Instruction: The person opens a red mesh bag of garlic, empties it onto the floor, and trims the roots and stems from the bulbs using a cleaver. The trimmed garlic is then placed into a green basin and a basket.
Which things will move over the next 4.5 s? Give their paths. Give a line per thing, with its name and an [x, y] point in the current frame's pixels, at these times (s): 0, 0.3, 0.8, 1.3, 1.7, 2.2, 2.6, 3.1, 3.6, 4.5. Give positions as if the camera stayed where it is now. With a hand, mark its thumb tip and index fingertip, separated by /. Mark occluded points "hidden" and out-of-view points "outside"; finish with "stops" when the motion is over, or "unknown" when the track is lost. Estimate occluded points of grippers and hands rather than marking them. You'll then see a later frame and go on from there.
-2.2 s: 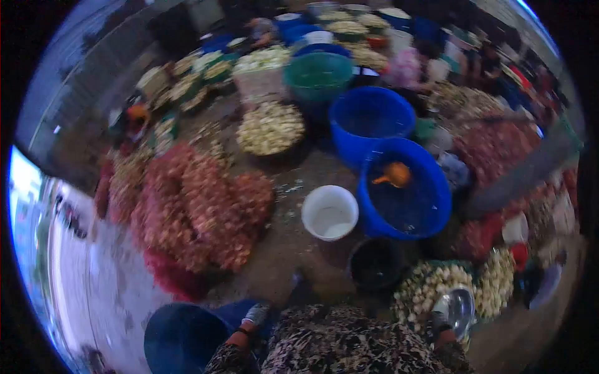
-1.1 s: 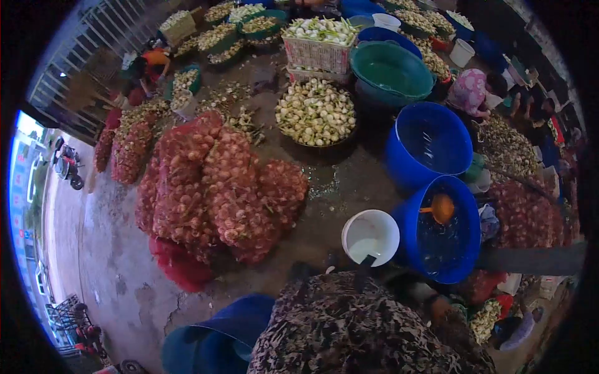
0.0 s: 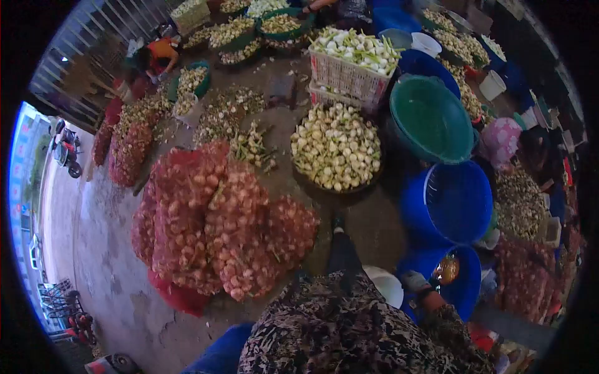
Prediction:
red mesh garlic bag: [185, 210] [185, 210] [185, 210] [185, 210] [185, 210] [185, 210] [185, 210] [185, 210] [185, 210] [193, 230]
cleaver with wooden handle: hidden hidden hidden hidden [167, 179] [167, 179] [167, 179] [167, 179] [160, 183] [153, 187]
left hand: [264, 328]/[261, 321] [265, 280]/[263, 273] [255, 233]/[253, 230] [206, 187]/[200, 188] [210, 189]/[210, 191] [228, 195]/[229, 200] [255, 176]/[256, 182] [241, 176]/[245, 179] [218, 200]/[220, 203] [191, 285]/[188, 289]
right hand: [400, 273]/[401, 275] [413, 235]/[414, 234] [403, 191]/[404, 193] [369, 130]/[371, 130] [318, 92]/[315, 89] [225, 76]/[229, 77] [169, 134]/[169, 136] [162, 158]/[158, 158] [155, 164]/[154, 166] [161, 190]/[162, 190]

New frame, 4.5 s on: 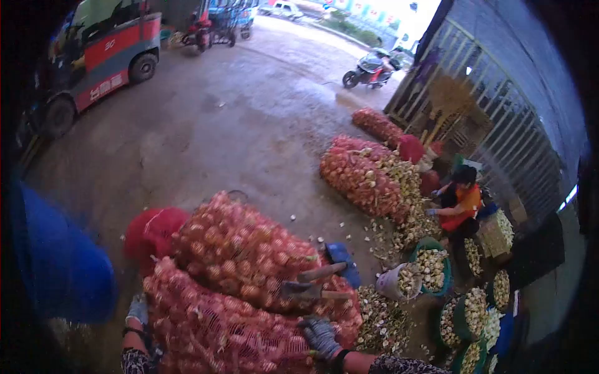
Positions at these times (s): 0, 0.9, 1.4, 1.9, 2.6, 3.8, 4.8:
red mesh garlic bag: [229, 332] [242, 354] outside outside outside outside outside
left hand: [146, 301]/[143, 289] [168, 350]/[156, 341] outside outside unknown
right hand: [302, 327]/[301, 321] [321, 355]/[319, 341] outside/[264, 354] outside outside outside outside

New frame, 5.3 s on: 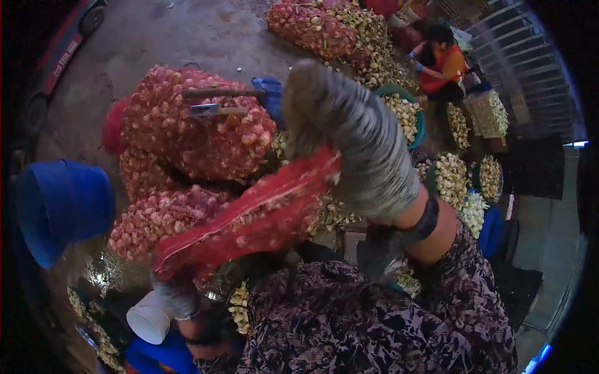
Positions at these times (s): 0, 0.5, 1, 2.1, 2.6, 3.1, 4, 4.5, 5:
red mesh garlic bag: [253, 215] [236, 224] [214, 210] [200, 142] [182, 192] [154, 243] [188, 195] [201, 187] [193, 191]
red mesh garlic bag: [159, 220] [159, 220] [159, 220] [159, 220] [159, 220] [159, 220] [136, 239] [155, 230] [176, 237]
left hand: [163, 257]/[169, 241] [128, 272]/[125, 243] [126, 273]/[123, 244] [218, 190]/[235, 141] [176, 214]/[166, 194] [157, 253]/[166, 242] [169, 220]/[153, 219] [153, 218]/[137, 222] [153, 220]/[139, 219]
right hand: [305, 131]/[292, 68] [285, 130]/[252, 89] [315, 78]/[284, 45] unknown

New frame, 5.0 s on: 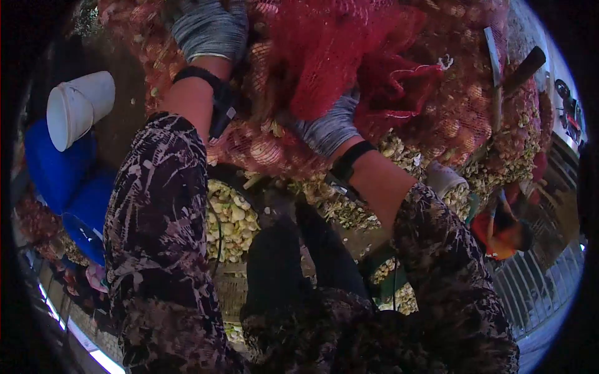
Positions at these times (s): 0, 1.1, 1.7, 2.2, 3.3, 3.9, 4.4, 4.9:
red mesh garlic bag: [351, 56] [348, 41] [330, 154] [365, 237] hidden [318, 270] hidden hidden
red mesh garlic bag: [225, 70] [213, 26] [232, 42] stops
left hand: outside outside [268, 267]/[250, 252] [347, 336]/[340, 312] [274, 337]/[261, 323] [239, 370]/[235, 353] [190, 329]/[179, 323] [172, 319]/[165, 316]
right hand: [280, 88]/[319, 50] [306, 94]/[320, 52] [370, 213]/[366, 195] [387, 293]/[386, 282] unknown

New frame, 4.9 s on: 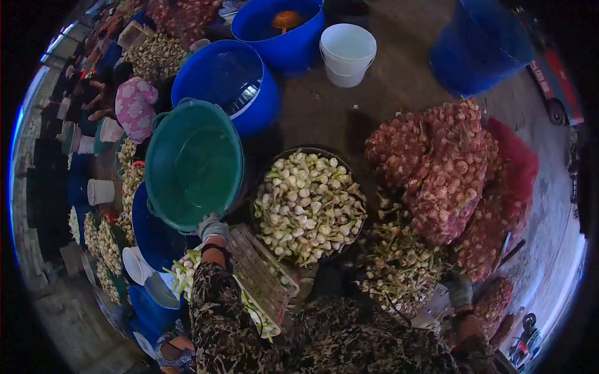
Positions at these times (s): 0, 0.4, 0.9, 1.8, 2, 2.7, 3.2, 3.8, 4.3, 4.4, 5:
green plastic basin: [194, 166] [195, 167] [187, 166] [177, 167] [148, 156] [322, 155] [316, 199] [321, 220] [313, 216] stops
left hand: [224, 218]/[211, 207] [219, 217]/[210, 213] [194, 207]/[191, 203] [135, 186]/[129, 183] [88, 182]/[82, 174] [181, 216]/[163, 179] [332, 281]/[326, 272] [366, 287]/[364, 279] [340, 312]/[339, 304] [345, 315]/[342, 307] [375, 329]/[374, 323]
right hand: [457, 278]/[461, 273] [440, 291]/[441, 289] [421, 291]/[423, 288] [412, 272]/[414, 265] [412, 276]/[416, 271] [412, 296]/[414, 291] [423, 329]/[423, 328] [404, 352]/[403, 351] [419, 352]/[419, 352] [426, 340]/[427, 339] [477, 289]/[482, 287]

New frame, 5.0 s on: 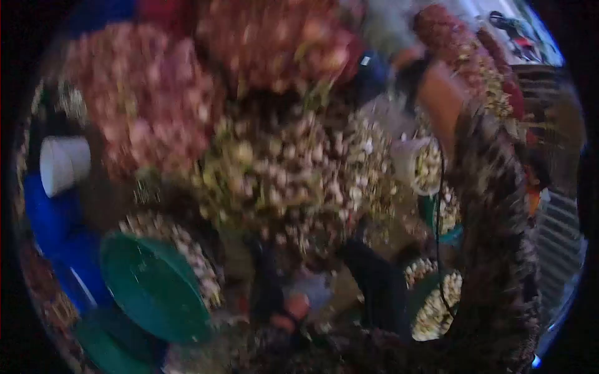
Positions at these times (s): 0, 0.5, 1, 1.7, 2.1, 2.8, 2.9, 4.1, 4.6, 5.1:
cleaver with wooden handle: hidden hidden hidden hidden hidden hidden hidden [307, 262] [314, 256] [335, 206]
garlic bulb with stem: hidden hidden hidden hidden hidden hidden hidden [324, 270] [329, 264] [341, 278]
right hand: [353, 62]/[361, 43] [352, 129]/[359, 110] [358, 183]/[365, 168] [365, 193]/[371, 181] [367, 192]/[373, 181] [367, 203]/[373, 192] [365, 207]/[371, 195] [350, 281]/[349, 275] [354, 267]/[349, 262] [359, 270]/[355, 263]

